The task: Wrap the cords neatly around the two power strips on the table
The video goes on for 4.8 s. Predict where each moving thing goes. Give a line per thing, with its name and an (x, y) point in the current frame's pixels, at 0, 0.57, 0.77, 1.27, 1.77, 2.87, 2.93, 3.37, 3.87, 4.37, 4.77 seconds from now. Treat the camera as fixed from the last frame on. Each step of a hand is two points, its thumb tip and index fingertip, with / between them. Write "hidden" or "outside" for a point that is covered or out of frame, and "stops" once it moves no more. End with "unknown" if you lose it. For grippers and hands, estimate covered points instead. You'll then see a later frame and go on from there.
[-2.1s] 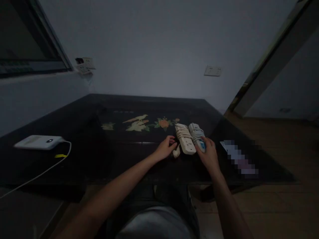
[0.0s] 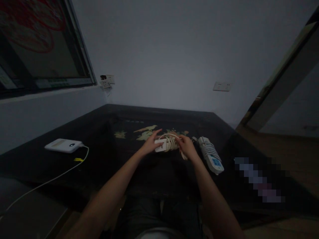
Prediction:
cream power strip with cord: (166, 144) (167, 144) (166, 145) (168, 144) (164, 131) (166, 140) (166, 140) (168, 137) (160, 126) (159, 130) (160, 128)
left hand: (163, 145)/(162, 131) (161, 144)/(160, 139) (160, 147)/(160, 141) (160, 144)/(160, 139) (153, 132)/(153, 131) (156, 134)/(153, 132) (156, 134)/(154, 132) (153, 131)/(153, 129) (147, 127)/(146, 127) (148, 129)/(145, 129) (146, 126)/(146, 127)
right hand: (176, 139)/(174, 142) (180, 138)/(180, 139) (179, 138)/(179, 138) unknown

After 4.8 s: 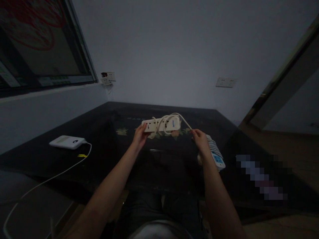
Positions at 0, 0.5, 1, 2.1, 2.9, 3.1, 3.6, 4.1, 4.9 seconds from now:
cream power strip with cord: (161, 124) (148, 121) (164, 134) (146, 121) (166, 139) (162, 125) (163, 128) (162, 124) (164, 130)
left hand: (146, 123)/(147, 124) (139, 124)/(134, 125) (152, 127)/(150, 126) (138, 124)/(134, 125) (154, 128)/(154, 127) (149, 125)/(149, 125) (149, 125)/(149, 125) (147, 124)/(148, 125) (153, 127)/(150, 127)
right hand: (191, 130)/(190, 134) (188, 138)/(188, 144) (215, 123)/(210, 127) (216, 134)/(213, 141) (233, 86)/(231, 92) (208, 103)/(207, 106) (180, 128)/(186, 129) (184, 127)/(183, 125) (192, 113)/(190, 111)

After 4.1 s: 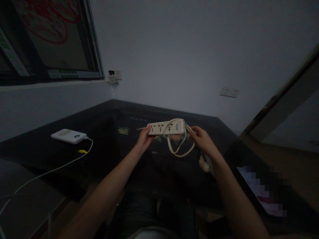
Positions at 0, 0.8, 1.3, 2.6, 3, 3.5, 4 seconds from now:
cream power strip with cord: (166, 127) (168, 134) (174, 143) (167, 129) (159, 127) (160, 122) (158, 127)
left hand: (151, 126)/(152, 127) (157, 129)/(153, 129) (168, 145)/(170, 142) (158, 129)/(164, 130) (150, 127)/(160, 127) (147, 123)/(159, 123) (146, 131)/(154, 129)
right hand: (189, 132)/(187, 130) (200, 120)/(198, 118) (182, 116)/(185, 117) (180, 131)/(180, 131) (184, 143)/(180, 141) (191, 172)/(186, 170) unknown

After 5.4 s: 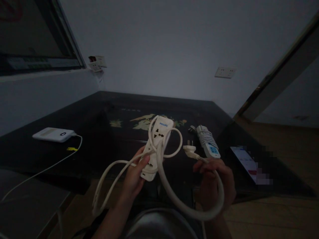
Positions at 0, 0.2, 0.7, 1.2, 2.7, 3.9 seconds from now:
cream power strip with cord: (157, 147) (158, 148) (164, 153) (179, 147) (193, 190) (186, 176)
left hand: (152, 156)/(150, 146) (154, 158)/(151, 147) (156, 161)/(157, 151) (168, 156)/(171, 144) (157, 187)/(175, 169) (171, 179)/(176, 162)
right hand: (210, 170)/(205, 170) (206, 171)/(203, 171) (189, 162)/(184, 162) (191, 167)/(192, 153) unknown

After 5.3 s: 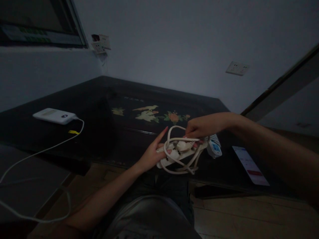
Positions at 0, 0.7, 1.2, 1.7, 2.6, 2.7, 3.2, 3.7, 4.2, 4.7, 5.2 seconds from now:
cream power strip with cord: (178, 151) (176, 149) (187, 164) (177, 154) (171, 140) (171, 138) (163, 135) (167, 141) (159, 142) (151, 137) (127, 119)
left hand: (172, 151)/(165, 129) (167, 149)/(168, 138) (172, 160)/(176, 152) unknown
right hand: (182, 139)/(195, 146) (178, 131)/(168, 126) (180, 134)/(171, 127) (176, 143)/(169, 140) (225, 178)/(215, 174) (206, 186)/(201, 183) (210, 151)/(206, 153) (193, 147)/(184, 136) (182, 148)/(179, 137) (174, 143)/(177, 135) (144, 120)/(147, 117)

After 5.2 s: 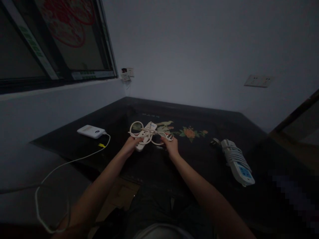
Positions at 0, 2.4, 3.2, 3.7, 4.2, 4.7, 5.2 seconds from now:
white and blue power strip with cord: (238, 162) (238, 162) (236, 161) (209, 142) (200, 136) (193, 127) (198, 138)
left hand: (145, 139)/(145, 135) (142, 142)/(143, 129) (191, 151)/(197, 148) (202, 159)/(204, 150) (191, 154)/(191, 142) (184, 139)/(185, 139) (186, 143)/(185, 143)

